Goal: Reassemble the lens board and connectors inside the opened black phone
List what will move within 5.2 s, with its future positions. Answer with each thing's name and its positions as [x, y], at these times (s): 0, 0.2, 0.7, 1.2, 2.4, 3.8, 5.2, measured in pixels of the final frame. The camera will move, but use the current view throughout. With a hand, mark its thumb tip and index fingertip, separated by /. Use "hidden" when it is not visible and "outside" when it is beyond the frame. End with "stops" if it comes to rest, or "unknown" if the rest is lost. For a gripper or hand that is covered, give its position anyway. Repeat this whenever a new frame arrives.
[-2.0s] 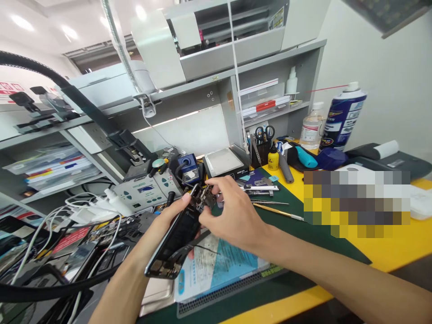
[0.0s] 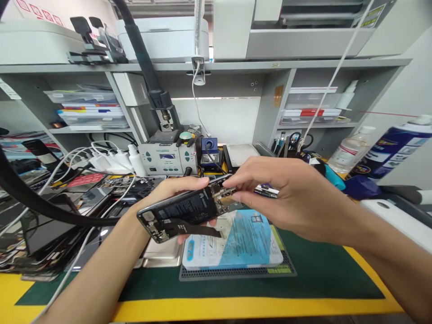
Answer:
opened black phone: [186, 212] [184, 208] [183, 205] [182, 206] [183, 205] [186, 207] [200, 218]
phone lens board with metal shield: [227, 198] [226, 194] [224, 195] [219, 195] [215, 200] [220, 191] [229, 201]
left hand: [210, 183]/[223, 206] [207, 179]/[220, 205] [205, 175]/[215, 210] [204, 179]/[216, 206] [199, 177]/[213, 205] [204, 176]/[222, 204] [216, 208]/[232, 212]
right hand: [237, 193]/[224, 192] [235, 188]/[223, 181] [230, 189]/[220, 183] [228, 187]/[217, 185] [233, 197]/[214, 199] [236, 193]/[223, 182] [236, 196]/[224, 187]

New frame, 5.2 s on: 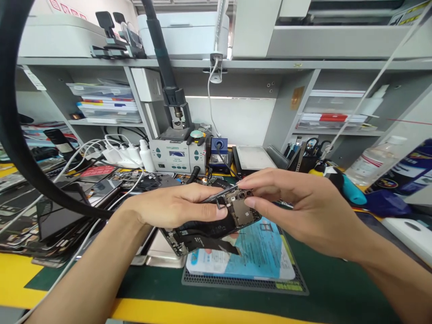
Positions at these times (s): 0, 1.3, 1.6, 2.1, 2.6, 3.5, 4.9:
left hand: [227, 213]/[243, 219] [227, 227]/[230, 233] [229, 230]/[237, 235] [227, 230]/[233, 232] [223, 235]/[227, 233] [228, 225]/[225, 233] [229, 210]/[235, 228]
right hand: [249, 203]/[237, 191] [255, 202]/[242, 199] [257, 206]/[242, 206] [252, 207]/[240, 204] [252, 209]/[242, 209] [248, 209]/[235, 207] [248, 207]/[241, 209]

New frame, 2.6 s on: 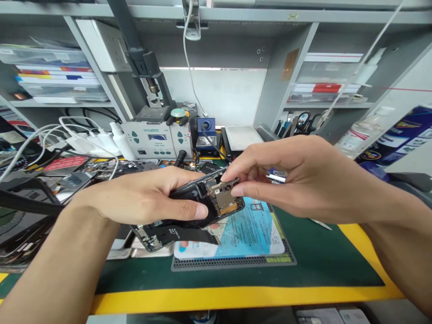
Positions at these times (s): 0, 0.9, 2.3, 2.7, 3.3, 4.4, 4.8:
opened black phone: [189, 214] [189, 214] [196, 213] [197, 215] [201, 219] [201, 217] [201, 214]
phone lens board with metal shield: [225, 198] [224, 198] [231, 197] [232, 197] [237, 201] [234, 199] [234, 192]
left hand: [208, 221]/[214, 218] [214, 209]/[211, 218] [215, 192]/[223, 211] [218, 191]/[225, 194] [223, 191]/[233, 205] [225, 188]/[226, 212] unknown
right hand: [240, 189]/[229, 190] [236, 190]/[221, 188] [236, 188]/[229, 191] [233, 188]/[230, 192] [248, 192]/[237, 194] [241, 192]/[239, 202] [238, 185]/[234, 197]

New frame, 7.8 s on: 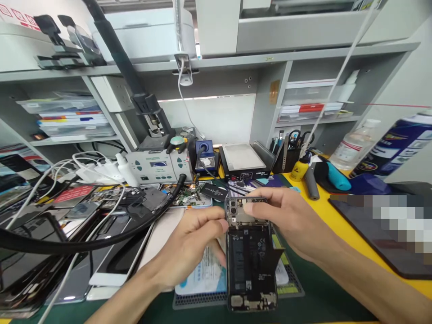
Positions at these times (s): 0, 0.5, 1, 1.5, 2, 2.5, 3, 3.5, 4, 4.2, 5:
opened black phone: [250, 254] [251, 256] [238, 230] [239, 221] [237, 223] [224, 217] [215, 210] [227, 215] [232, 216] stops
phone lens board with metal shield: [246, 212] [245, 212] [231, 196] [235, 189] [234, 189] [220, 183] [210, 175] [223, 183] [230, 185] [229, 188] [228, 189]
left hand: [231, 219]/[228, 244] [233, 217]/[220, 251] [221, 202]/[217, 233] [219, 217]/[234, 208] [233, 209]/[243, 202] [221, 202]/[222, 196] [214, 193]/[206, 187] [223, 198]/[230, 188] [227, 210]/[235, 204] [219, 206]/[222, 221] [225, 199]/[237, 199]
right hand: [242, 206]/[244, 215] [239, 208]/[239, 213] [253, 222]/[243, 218] [246, 219]/[234, 207] [243, 223]/[236, 212] [262, 191]/[253, 183] [302, 146]/[307, 170] [245, 222]/[237, 210] [242, 225]/[243, 224] [243, 225]/[244, 225] [240, 226]/[240, 225]

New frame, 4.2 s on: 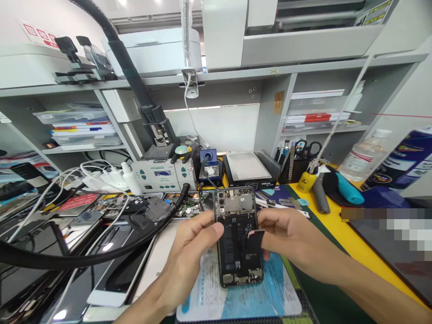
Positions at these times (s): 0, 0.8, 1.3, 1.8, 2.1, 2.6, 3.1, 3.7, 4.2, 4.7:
opened black phone: [238, 237] [237, 238] [236, 239] [234, 241] [234, 241] [233, 244] stops
phone lens board with metal shield: [235, 202] [234, 204] [233, 206] [232, 207] [231, 207] [229, 211] stops
left hand: [225, 224]/[228, 240] [231, 217]/[243, 215] [231, 217]/[242, 214] [229, 219]/[239, 208] [229, 219]/[238, 210] [233, 221]/[242, 212] [232, 222]/[241, 215] [229, 222]/[237, 214] [230, 223]/[239, 218] [228, 222]/[237, 223]
right hand: [250, 244]/[251, 244] [247, 245]/[247, 245] [245, 249]/[246, 245] [245, 250]/[248, 250] [244, 249]/[247, 250] [242, 249]/[248, 253] [242, 251]/[246, 253] [243, 250]/[251, 255] [242, 250]/[249, 255] [242, 249]/[247, 254]

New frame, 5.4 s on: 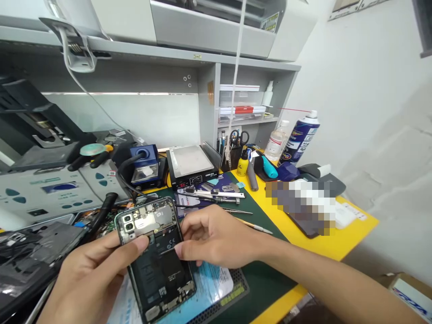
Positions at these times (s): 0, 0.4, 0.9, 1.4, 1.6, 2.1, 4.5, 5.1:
opened black phone: [157, 257] [155, 260] [151, 263] [171, 249] [167, 259] [158, 275] [76, 253] [78, 267]
phone lens board with metal shield: [146, 221] [149, 219] [147, 221] [136, 235] [129, 253] [116, 288] [8, 264] [2, 288]
small camera module: hidden hidden hidden hidden hidden hidden [201, 235] [191, 208]
left hand: [140, 239]/[141, 220] [148, 232]/[153, 238] [147, 231]/[152, 237] [127, 291]/[141, 204] [130, 308]/[137, 212] outside/[121, 234] [9, 281]/[19, 219] [35, 319]/[8, 234]
right hand: [162, 258]/[195, 256] [159, 260]/[177, 262] [157, 261]/[172, 255] [176, 218]/[169, 228] [173, 231]/[168, 241] [151, 227]/[145, 253] [201, 233]/[208, 237] [192, 209]/[193, 216]

